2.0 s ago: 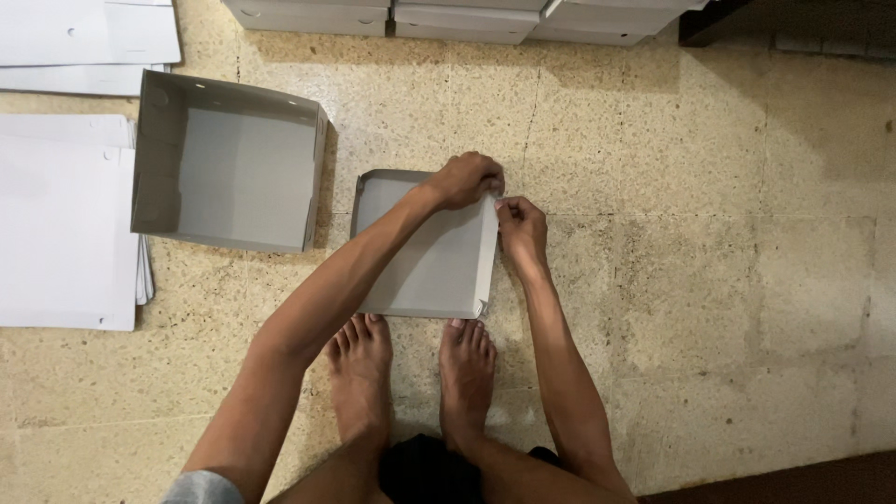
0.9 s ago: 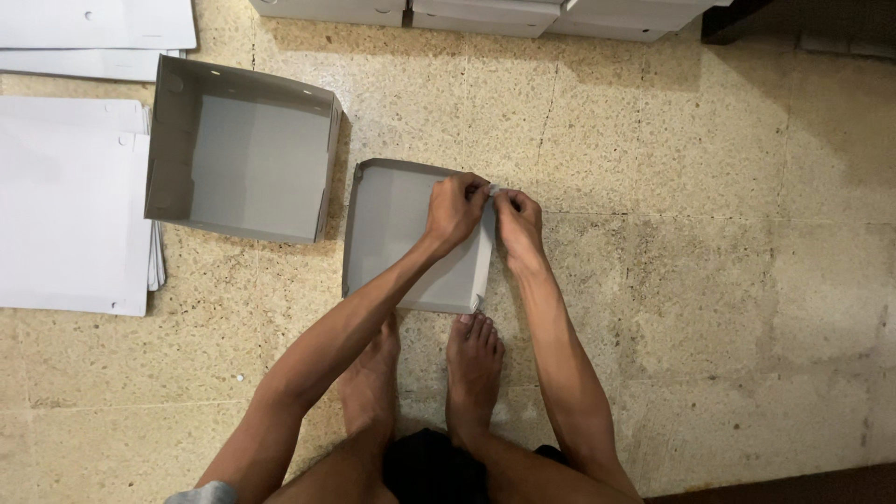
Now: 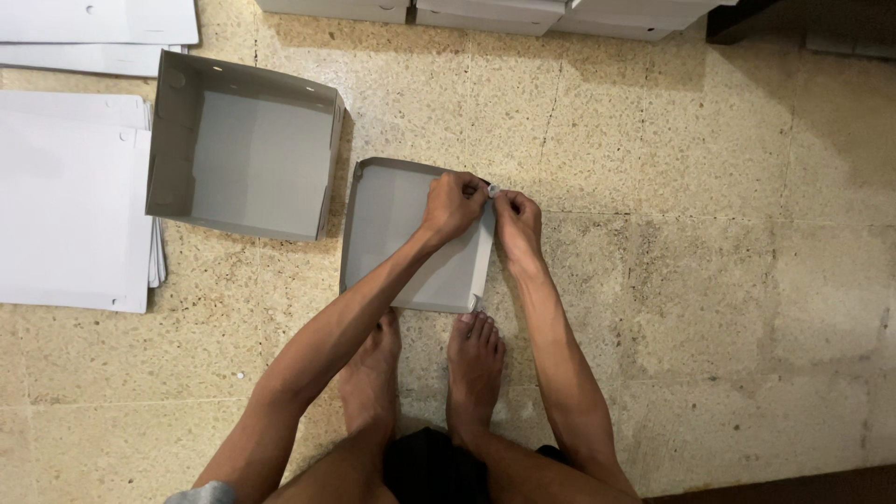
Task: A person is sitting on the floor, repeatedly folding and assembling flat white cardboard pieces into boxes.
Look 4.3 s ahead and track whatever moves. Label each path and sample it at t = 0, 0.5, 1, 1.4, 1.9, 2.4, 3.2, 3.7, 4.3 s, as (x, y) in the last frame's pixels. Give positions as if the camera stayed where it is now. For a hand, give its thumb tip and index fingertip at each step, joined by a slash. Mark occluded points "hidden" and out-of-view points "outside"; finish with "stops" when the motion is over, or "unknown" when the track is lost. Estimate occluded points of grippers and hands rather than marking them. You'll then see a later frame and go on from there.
shallow white cardboard lid with gray inside: (416, 235) (415, 235) (415, 235) (415, 235) (415, 234) (415, 234) (443, 234) (438, 239) (437, 244)
left hand: (486, 191)/(488, 189) (483, 190)/(488, 188) (490, 193)/(493, 190) (486, 193)/(491, 187) (484, 190)/(489, 192) (477, 194)/(480, 196) (382, 167)/(391, 150) (381, 173)/(398, 162) (375, 178)/(391, 173)
right hand: (492, 196)/(486, 199) (488, 195)/(485, 197) (485, 193)/(482, 196) (492, 195)/(490, 197) (496, 222)/(489, 193) (486, 201)/(489, 188) (514, 193)/(517, 191) (514, 195)/(500, 181) (512, 199)/(500, 193)

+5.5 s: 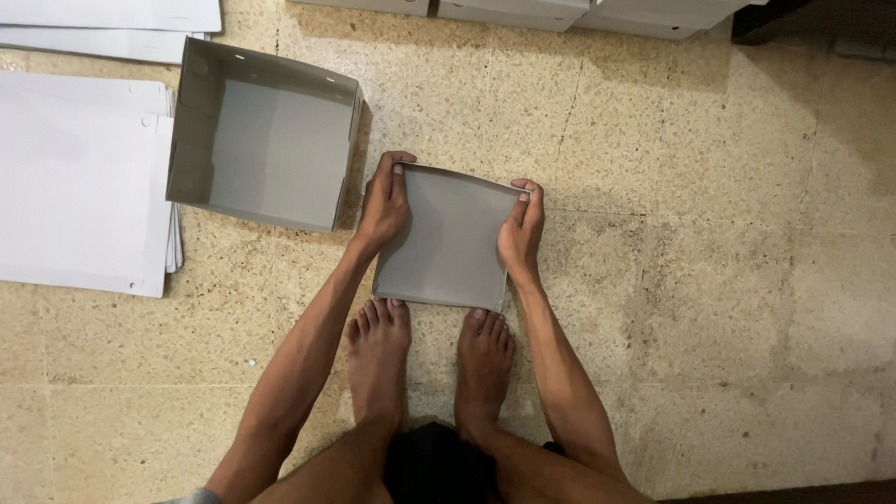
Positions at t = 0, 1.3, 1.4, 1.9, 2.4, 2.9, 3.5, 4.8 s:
shallow white cardboard lid with gray inside: (451, 235) (454, 236) (454, 233) (452, 231) (448, 232) (449, 232) (447, 227) (451, 216)
left hand: (395, 167)/(414, 161) (407, 182)/(405, 146) (408, 201)/(395, 162) (386, 277)/(373, 285) (377, 283)/(370, 292) (374, 280)/(367, 297) (382, 297)/(381, 273) (393, 281)/(389, 270)
right hand: (528, 194)/(515, 182) (522, 203)/(540, 179) (524, 218)/(551, 195) (493, 298)/(501, 304) (494, 298)/(502, 313) (494, 300)/(501, 316) (496, 290)/(504, 290) (491, 299)/(495, 282)

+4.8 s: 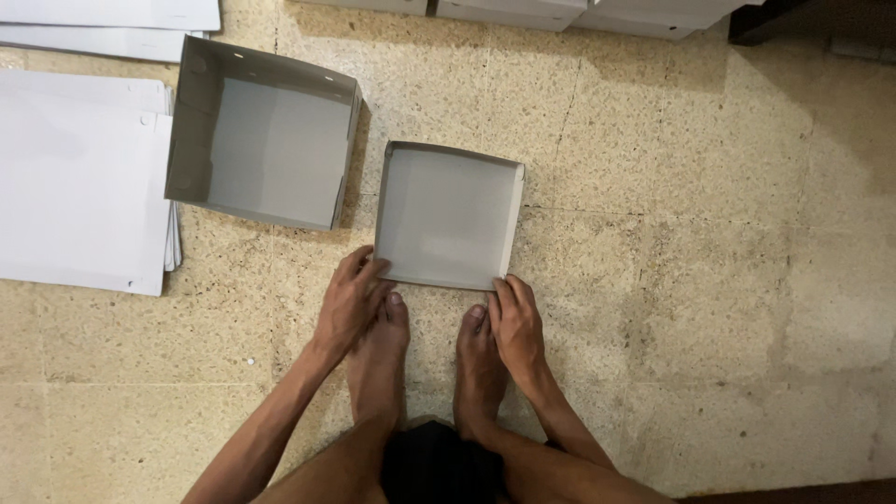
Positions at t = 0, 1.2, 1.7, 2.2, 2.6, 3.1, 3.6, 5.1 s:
shallow white cardboard lid with gray inside: (449, 216) (463, 162) (449, 180) (473, 197) (483, 219) (469, 231) stops
deep cardboard box base with gray inside: (265, 133) (265, 133) (265, 133) (356, 173) (414, 236) (458, 306) hidden (457, 304)
left hand: (392, 280)/(387, 269) (387, 220)/(378, 189) (298, 187)/(311, 152) (278, 181)/(280, 139) (375, 231)/(393, 223) (395, 268)/(384, 254) (405, 275)/(390, 258) (402, 227)/(392, 200)
right hand: (489, 298)/(494, 281) (452, 280)/(486, 231) (524, 213)/(520, 191) (543, 225)/(541, 199) (549, 238)/(549, 216) (516, 257)/(549, 234) (532, 258)/(553, 231) (533, 235)/(531, 237)

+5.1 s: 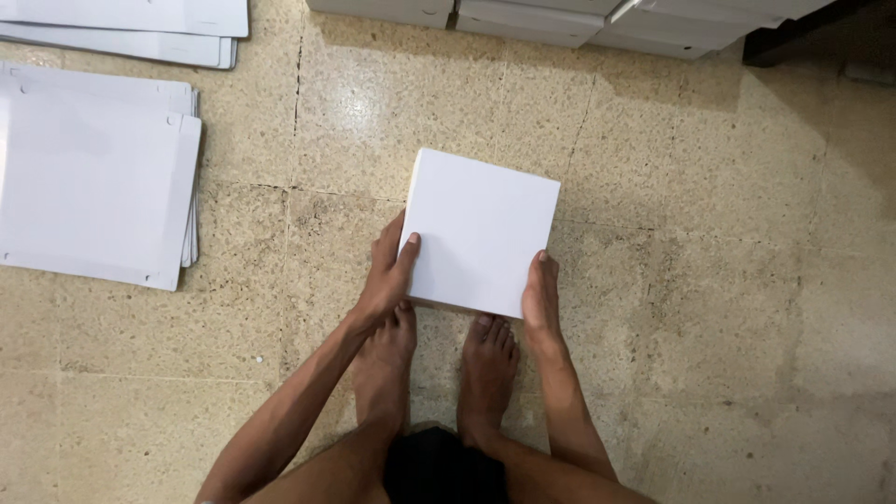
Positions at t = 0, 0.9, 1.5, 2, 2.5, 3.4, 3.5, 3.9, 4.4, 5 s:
shallow white cardboard lid with gray inside: (480, 234) (488, 48) outside outside outside stops
deep cardboard box base with gray inside: (466, 309) (481, 152) (534, 12) outside stops
flat white cardboard blank with holes: (125, 14) (125, 14) (125, 14) (125, 14) (125, 14) outside outside outside outside outside
left hand: (416, 231)/(406, 204) (425, 48)/(393, 3) unknown
right hand: (544, 243)/(541, 245) (588, 218)/(581, 206) (547, 225)/(577, 201) (540, 223)/(571, 202) (548, 241)/(578, 229) (550, 231)/(573, 212) (549, 229)/(571, 208) (545, 223)/(568, 206) (552, 229)/(573, 212) (555, 231)/(579, 214)

